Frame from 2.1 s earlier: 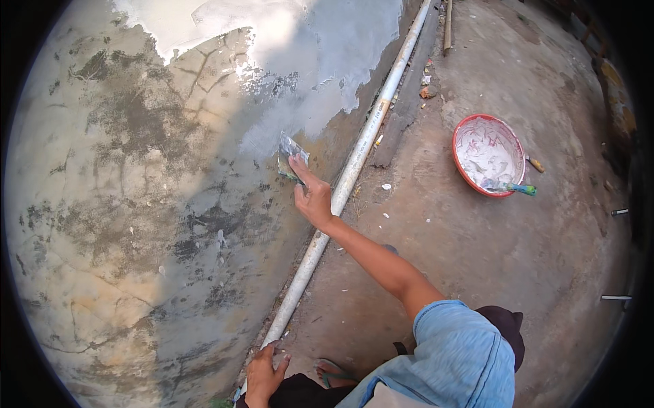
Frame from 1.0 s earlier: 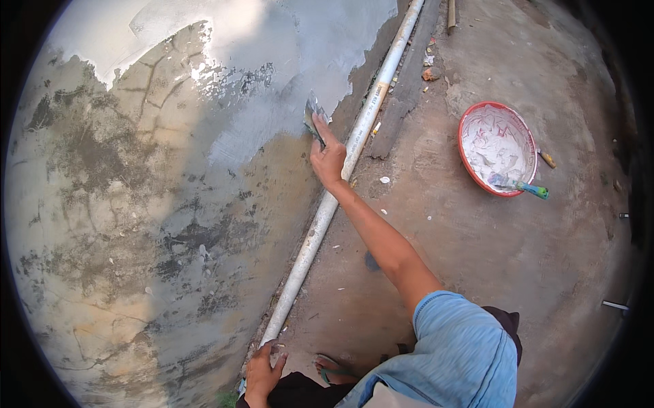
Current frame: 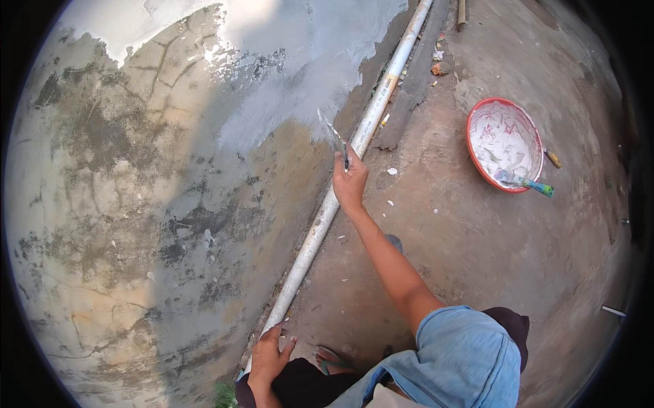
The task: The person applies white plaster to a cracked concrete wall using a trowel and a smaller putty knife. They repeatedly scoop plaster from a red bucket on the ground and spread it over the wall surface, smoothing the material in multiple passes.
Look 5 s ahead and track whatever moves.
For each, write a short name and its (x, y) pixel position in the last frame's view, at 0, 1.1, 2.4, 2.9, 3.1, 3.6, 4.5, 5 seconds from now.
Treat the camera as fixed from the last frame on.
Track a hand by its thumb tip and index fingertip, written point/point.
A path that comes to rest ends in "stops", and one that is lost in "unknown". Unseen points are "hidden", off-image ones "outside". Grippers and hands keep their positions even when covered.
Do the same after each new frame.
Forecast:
wide metal plastering scraper: (334, 138) (315, 121) (354, 151) (262, 223) (348, 151) (305, 114) hidden hidden
left hand: (294, 339)/(283, 324) (281, 356)/(268, 342) (282, 356)/(271, 340) (280, 357)/(269, 342) (283, 357)/(271, 342) (289, 339)/(277, 320) outside outside
right hand: (331, 158)/(331, 137) (319, 144)/(318, 117) (355, 159)/(354, 147) (278, 236)/(266, 215) (336, 176)/(338, 151) (311, 141)/(334, 117) unknown

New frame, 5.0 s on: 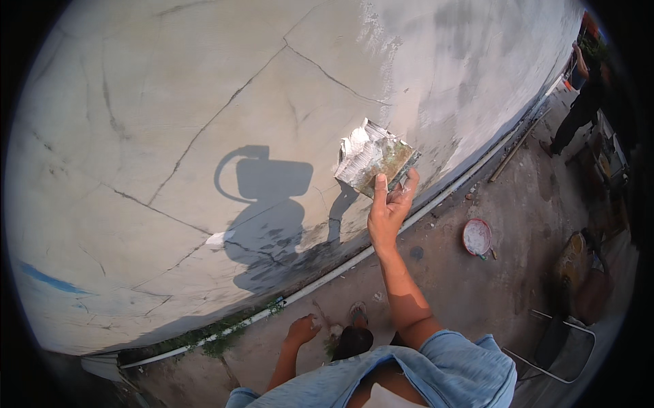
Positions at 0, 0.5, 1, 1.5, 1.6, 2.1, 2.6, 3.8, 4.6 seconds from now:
wide metal plastering scraper: (375, 159) (356, 172) (448, 235) (441, 194) (442, 190) (416, 188) (443, 180) stops
left hand: (323, 326)/(318, 318) (338, 353)/(330, 349) (359, 367)/(353, 366) (395, 266)/(393, 259) (394, 269)/(392, 261) (396, 272)/(394, 262) (393, 273)/(390, 263) stops
right hand: (380, 178)/(400, 163) (368, 187)/(363, 161) (452, 237)/(449, 228) (443, 198)/(445, 192) (443, 193)/(446, 187) (412, 196)/(420, 188) (440, 185)/(446, 179) (438, 186)/(442, 179) (442, 186)/(447, 181)

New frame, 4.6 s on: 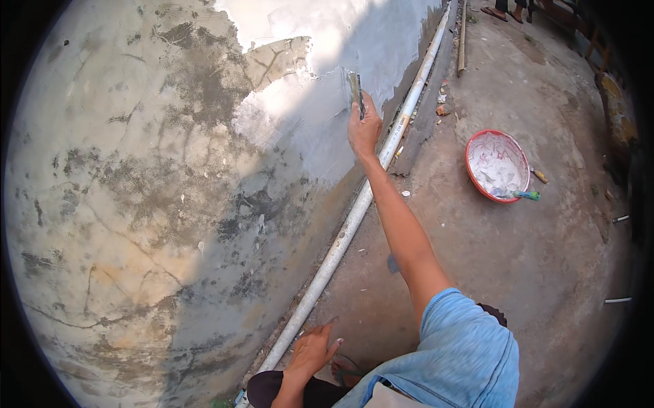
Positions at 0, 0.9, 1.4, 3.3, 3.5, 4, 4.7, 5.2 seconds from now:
wide metal plastering scraper: (355, 92) (231, 131) (221, 96) (223, 119) (291, 74) (226, 173) (329, 110) (329, 154)
left hand: (342, 341)/(334, 321) (352, 341)/(343, 321) (353, 344)/(345, 323) (357, 339)/(348, 321) (358, 334)/(348, 315) (358, 336)/(350, 316) (352, 343)/(343, 322) (355, 353)/(348, 332)
right hand: (353, 106)/(357, 90) (258, 149)/(246, 126) (228, 141)/(218, 104) (247, 144)/(223, 122) (310, 104)/(299, 81) (252, 195)/(230, 171) (329, 126)/(333, 109) (319, 180)/(323, 160)

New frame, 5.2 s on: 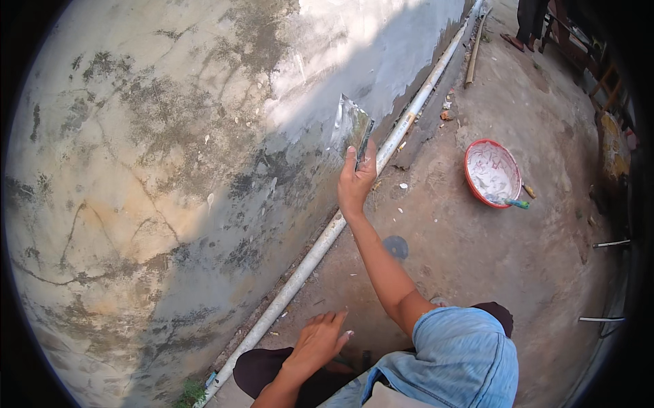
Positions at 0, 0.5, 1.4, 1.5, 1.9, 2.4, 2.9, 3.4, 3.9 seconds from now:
wide metal plastering scraper: (353, 130) (264, 207) (332, 126) (294, 151) (343, 154) (354, 171) (282, 225) (286, 216) (335, 165)
left hand: (350, 335)/(343, 312) (346, 338)/(340, 315) (345, 345)/(339, 321) (342, 345)/(335, 321) (341, 350)/(335, 325) (343, 348)/(338, 325) stops
right hand: (339, 152)/(345, 135) (288, 222)/(283, 204) (332, 160)/(333, 131) (306, 177)/(300, 147) (338, 179)/(340, 157) (346, 193)/(347, 172) (302, 235)/(293, 213) (288, 237)/(286, 212) (335, 187)/(337, 163)

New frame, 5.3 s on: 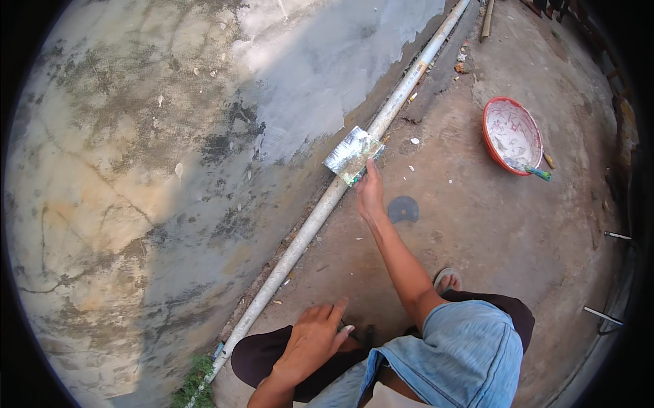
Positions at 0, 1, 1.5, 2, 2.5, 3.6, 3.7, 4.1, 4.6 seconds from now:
wide metal plastering scraper: (355, 156) (307, 199) (300, 166) (378, 148) (349, 118) (367, 114) (393, 88) (319, 151) (330, 130)
left hand: (350, 329)/(344, 301) (352, 331)/(348, 302) (346, 334)/(340, 307) (345, 339)/(339, 312) (341, 344)/(334, 317) (347, 324)/(341, 297) (349, 324)/(342, 297) (354, 321)/(347, 294) (358, 335)/(351, 307)
right hand: (367, 161)/(360, 160) (306, 213)/(312, 189) (303, 174)/(303, 174) (378, 158)/(379, 148) (345, 138)/(351, 118) (367, 129)/(367, 115) (389, 97)/(392, 88) (330, 162)/(328, 141) (325, 146)/(330, 125)

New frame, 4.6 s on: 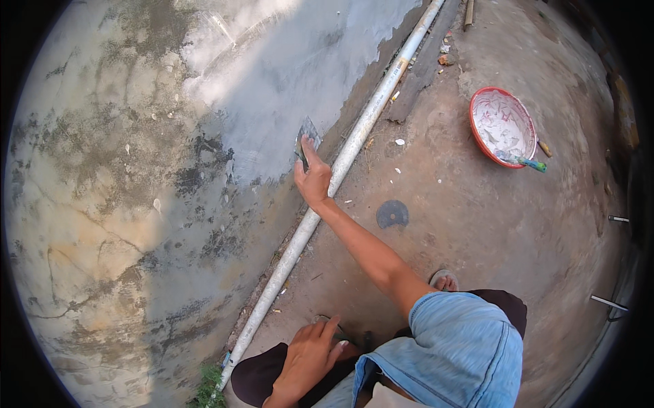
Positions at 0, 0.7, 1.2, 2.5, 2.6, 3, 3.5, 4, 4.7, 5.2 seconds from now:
wide metal plastering scraper: (308, 142) (287, 176) (354, 83) (188, 180) (189, 192) (395, 67) (314, 99) (343, 99) (310, 148) (323, 130)
left hand: (345, 344)/(337, 317) (318, 341)/(305, 322) (321, 347)/(309, 325) (320, 335)/(309, 313) (318, 331)/(307, 309) (311, 329)/(298, 311) (319, 323)/(307, 306) (320, 327)/(308, 308) (317, 336)/(306, 316) (317, 336)/(304, 315)
right hand: (304, 158)/(307, 137) (287, 193)/(285, 167) (353, 91)/(359, 82) (213, 199)/(189, 171) (235, 191)/(213, 172) (401, 67)/(409, 65) (322, 109)/(322, 89) (339, 106)/(345, 91) (306, 169)/(310, 144) (321, 149)/(325, 126)

